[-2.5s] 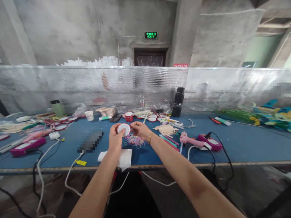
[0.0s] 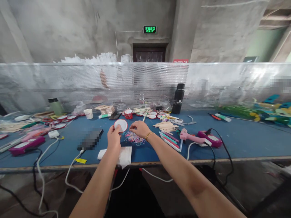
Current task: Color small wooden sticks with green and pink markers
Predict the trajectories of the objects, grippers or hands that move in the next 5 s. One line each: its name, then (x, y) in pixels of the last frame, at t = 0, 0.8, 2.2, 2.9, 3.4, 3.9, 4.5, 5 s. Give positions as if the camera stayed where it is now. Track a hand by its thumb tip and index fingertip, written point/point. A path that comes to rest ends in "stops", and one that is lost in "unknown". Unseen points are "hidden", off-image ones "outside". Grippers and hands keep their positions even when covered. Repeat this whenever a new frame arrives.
white disc with red rim: (121, 125) (121, 126) (120, 128) (124, 128) (125, 129) (121, 127) (126, 128) (129, 129)
left hand: (121, 124)/(119, 126) (121, 124)/(119, 127) (121, 127)/(119, 126) (129, 127)/(126, 129) (130, 128)/(128, 129) (124, 128)/(123, 128) (126, 129)/(120, 122) (129, 127)/(124, 126)
right hand: (130, 130)/(130, 130) (132, 128)/(129, 128) (133, 128)/(132, 129) (130, 128)/(130, 129) (130, 128)/(130, 128) (130, 132)/(128, 133) (127, 137)/(127, 119) (126, 140)/(125, 124)

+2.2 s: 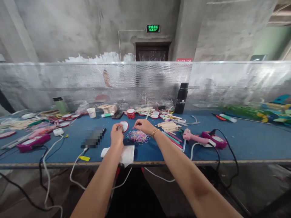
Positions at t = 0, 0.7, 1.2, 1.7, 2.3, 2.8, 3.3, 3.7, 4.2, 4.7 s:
white disc with red rim: (123, 127) (127, 127) (128, 128) (123, 126) (129, 127) (131, 128) (131, 129) (132, 128) (130, 125) (128, 125)
left hand: (124, 126)/(122, 125) (131, 126)/(129, 128) (133, 127)/(131, 128) (127, 127)/(126, 127) (129, 128)/(123, 120) (132, 126)/(127, 125) (132, 127)/(127, 126) (133, 127)/(127, 126) (130, 125)/(124, 124) (128, 124)/(122, 123)
right hand: (136, 127)/(135, 128) (133, 127)/(132, 128) (133, 127)/(133, 127) (133, 131)/(131, 132) (130, 136)/(129, 118) (129, 139)/(128, 122) (128, 138)/(129, 123) (129, 140)/(129, 123) (127, 137)/(128, 122) (128, 135)/(127, 122)

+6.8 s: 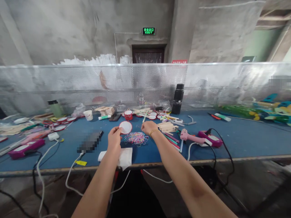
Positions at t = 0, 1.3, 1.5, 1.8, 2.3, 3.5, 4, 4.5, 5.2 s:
white disc with red rim: (126, 127) (124, 127) (125, 127) (125, 127) (125, 128) (126, 127) (127, 129) (131, 134) (128, 131)
left hand: (123, 128)/(121, 129) (122, 127)/(120, 129) (123, 128)/(120, 129) (123, 128)/(121, 129) (124, 127)/(121, 129) (124, 128)/(121, 129) (123, 128)/(121, 128) (131, 128)/(129, 130) (125, 128)/(125, 131)
right hand: (144, 130)/(142, 130) (138, 129)/(135, 128) (137, 129)/(136, 129) (146, 133)/(144, 133) (147, 136)/(146, 136) (148, 137)/(147, 137) (136, 128)/(137, 126) (130, 128)/(131, 124) (132, 129)/(130, 129)

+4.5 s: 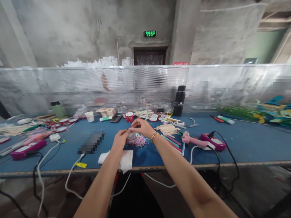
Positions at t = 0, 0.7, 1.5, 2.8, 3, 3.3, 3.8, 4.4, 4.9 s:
white disc with red rim: (132, 136) (129, 132) (129, 131) (133, 133) (131, 133) (130, 130) (131, 129) (127, 128) (130, 129)
left hand: (132, 130)/(130, 132) (126, 130)/(127, 133) (125, 132)/(127, 130) (132, 132)/(128, 131) (130, 132)/(127, 130) (128, 131)/(124, 129) (127, 128)/(124, 128) (125, 127)/(120, 128) (123, 127)/(124, 125)
right hand: (131, 130)/(133, 126) (133, 131)/(131, 131) (132, 127)/(132, 112) (128, 144)/(128, 129) (127, 144)/(127, 128) (125, 143)/(128, 120) (124, 141)/(127, 120) (131, 123)/(130, 124) (133, 123)/(129, 123)

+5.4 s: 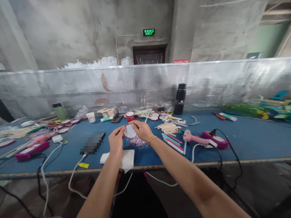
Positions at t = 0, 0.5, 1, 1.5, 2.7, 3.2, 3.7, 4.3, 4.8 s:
white disc with red rim: (130, 131) (130, 132) (135, 126) (135, 126) (131, 130) (132, 131) (132, 131) (130, 130) (131, 125)
left hand: (126, 126)/(125, 126) (126, 128)/(125, 128) (136, 132)/(131, 124) (135, 132)/(131, 124) (126, 129)/(126, 130) (127, 130)/(126, 131) (127, 130)/(126, 131) (126, 129)/(125, 130) (133, 130)/(126, 124)
right hand: (132, 124)/(127, 124) (131, 125)/(127, 126) (137, 119)/(133, 120) (137, 119)/(133, 120) (133, 123)/(132, 125) (133, 124)/(135, 126) (133, 125)/(134, 126) (133, 123)/(132, 125) (132, 124)/(134, 126)

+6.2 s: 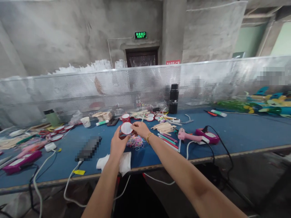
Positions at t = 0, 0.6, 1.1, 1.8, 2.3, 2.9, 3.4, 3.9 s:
left hand: (130, 134)/(122, 126) (124, 129)/(122, 131) (130, 132)/(127, 134) (118, 128)/(118, 131) (118, 129)/(117, 131) (123, 129)/(121, 129) (122, 129)/(120, 128) (117, 126)/(117, 126)
right hand: (130, 127)/(131, 128) (128, 126)/(130, 128) (129, 124)/(132, 127) (133, 125)/(133, 127) (135, 127)/(135, 128) (131, 121)/(133, 121) (165, 130)/(162, 127) (158, 122)/(158, 122)

